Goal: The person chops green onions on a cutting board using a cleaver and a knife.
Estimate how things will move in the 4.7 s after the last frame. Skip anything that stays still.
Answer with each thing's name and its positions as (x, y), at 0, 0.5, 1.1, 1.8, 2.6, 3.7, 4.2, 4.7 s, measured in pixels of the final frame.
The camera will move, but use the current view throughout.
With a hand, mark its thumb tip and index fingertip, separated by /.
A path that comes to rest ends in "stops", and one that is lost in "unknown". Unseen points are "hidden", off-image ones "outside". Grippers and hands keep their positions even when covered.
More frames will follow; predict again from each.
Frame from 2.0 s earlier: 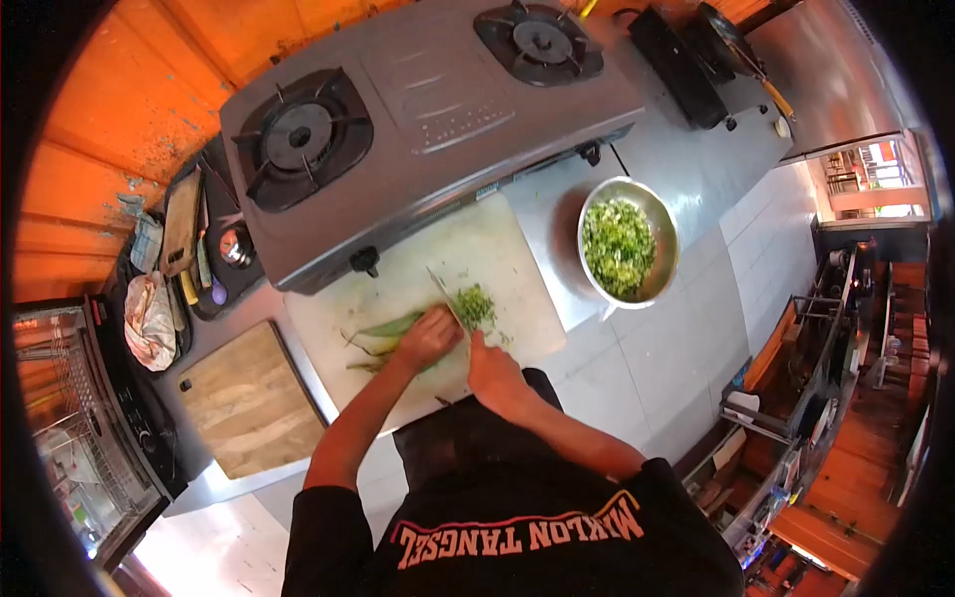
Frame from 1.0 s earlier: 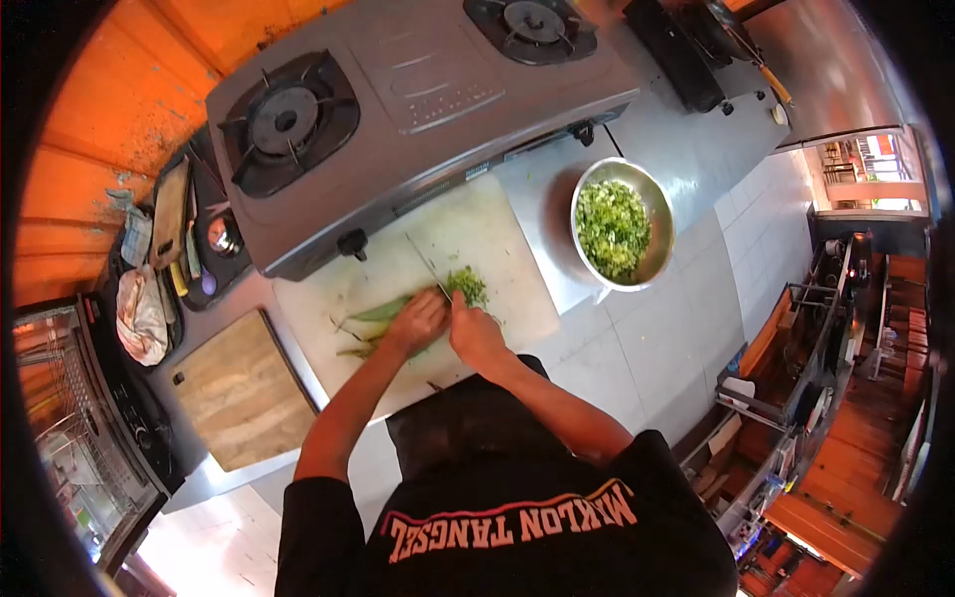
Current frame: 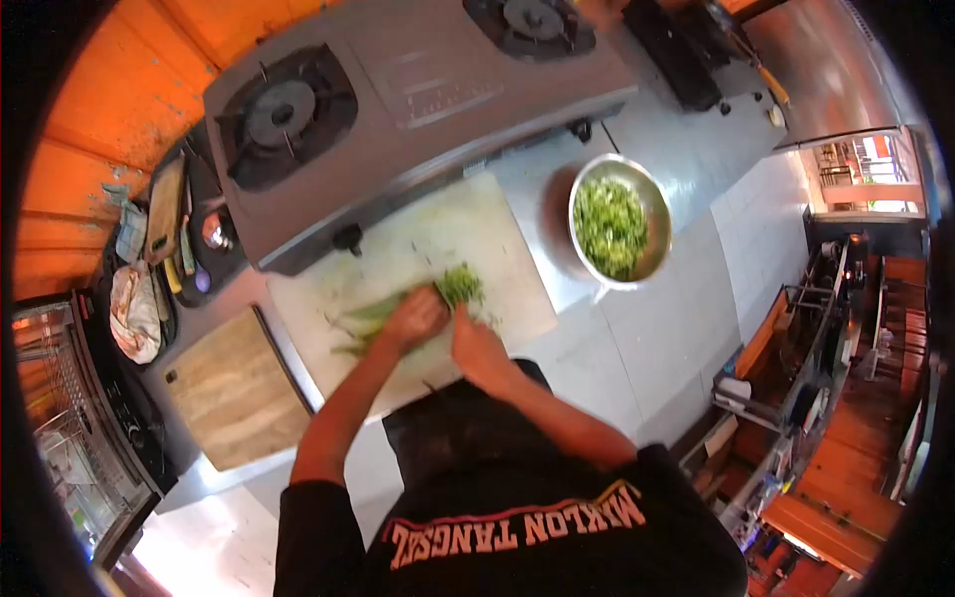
steel cleaver: (437, 281) (437, 284) (474, 281) (453, 292) (488, 299) (444, 310) (451, 296) (421, 299)
bunch of green onion leaves: (376, 318) (377, 319) (379, 324) (393, 340) (393, 340) (370, 334) (363, 335) (355, 338)
pile of chopped green onion: (460, 285) (460, 285) (481, 282) (491, 293) (488, 286) (478, 284) stops
left hand: (441, 304)/(440, 297) (442, 303)/(439, 300) (441, 316)/(444, 307) (461, 315)/(468, 315) (470, 325)/(465, 318) (416, 332)/(410, 306) stops
right hand: (461, 334)/(465, 303) (464, 341)/(466, 316) (496, 329)/(498, 310) (491, 339)/(484, 304) (509, 345)/(512, 320) (476, 349)/(475, 337) (467, 343)/(469, 328) (441, 347)/(443, 327)

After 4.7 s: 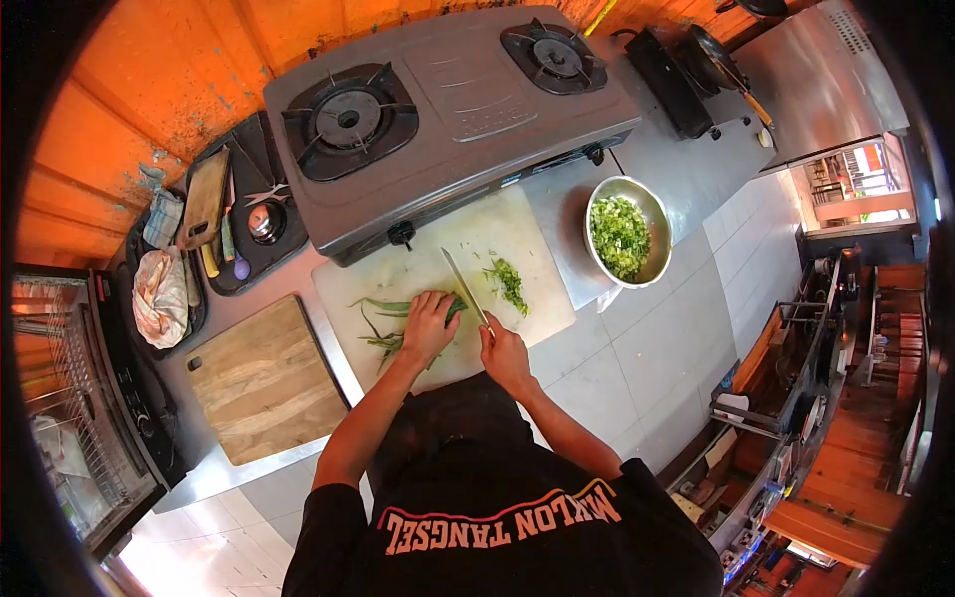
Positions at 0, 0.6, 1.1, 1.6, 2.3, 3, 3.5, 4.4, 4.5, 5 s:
left hand: (456, 313)/(454, 299) (442, 305)/(432, 283) (455, 315)/(446, 298) (458, 314)/(458, 306) (469, 315)/(469, 310) stops

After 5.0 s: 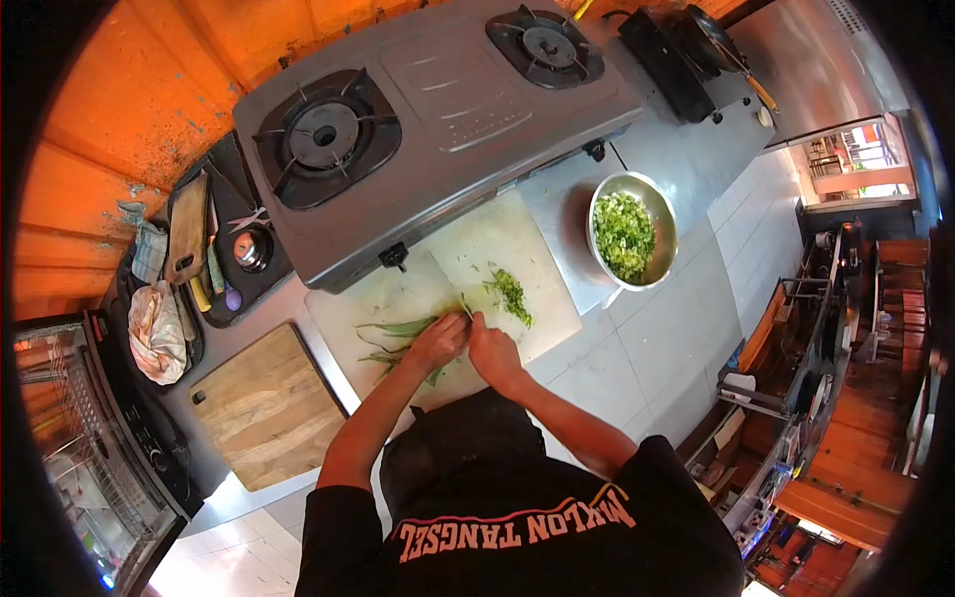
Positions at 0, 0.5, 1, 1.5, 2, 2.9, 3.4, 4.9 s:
steel cleaver: (455, 290) (459, 299) (457, 295) (461, 305) (452, 294) (452, 296) (452, 292) (456, 312)
right hand: (479, 336)/(482, 326) (478, 343)/(482, 328) (479, 338)/(481, 332) (485, 350)/(487, 338) (478, 340)/(478, 325) (481, 354)/(482, 339) (473, 340)/(474, 323) (482, 364)/(483, 351)

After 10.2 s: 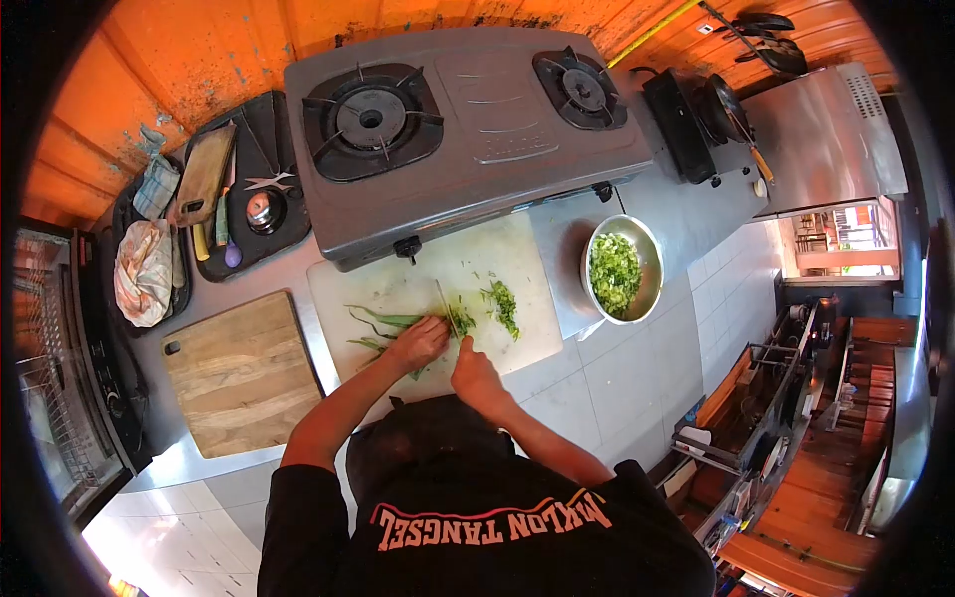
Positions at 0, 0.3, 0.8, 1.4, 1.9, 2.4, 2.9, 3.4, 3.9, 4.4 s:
steel cleaver: (449, 310) (448, 313) (446, 308) (442, 297) (441, 302) (438, 307) (438, 308) (502, 311) (491, 326) (492, 335)
bunch of green onion leaves: (392, 330) (392, 330) (391, 330) (389, 332) (389, 330) (388, 330) (391, 331) (390, 336) (409, 341) (409, 341)
left hand: (445, 342)/(447, 334) (441, 341)/(443, 333) (444, 344)/(444, 335) (441, 342)/(442, 335) (439, 344)/(442, 334) (438, 348)/(443, 339) (438, 342)/(442, 334) (441, 342)/(442, 330) (498, 347)/(503, 354) (500, 352)/(505, 356)
right hand: (459, 361)/(467, 337) (460, 355)/(466, 335) (457, 349)/(461, 333) (453, 346)/(461, 328) (454, 359)/(460, 337) (453, 367)/(460, 344) (447, 358)/(453, 339) (508, 356)/(516, 344) (518, 384)/(520, 352) (525, 333)/(515, 309)

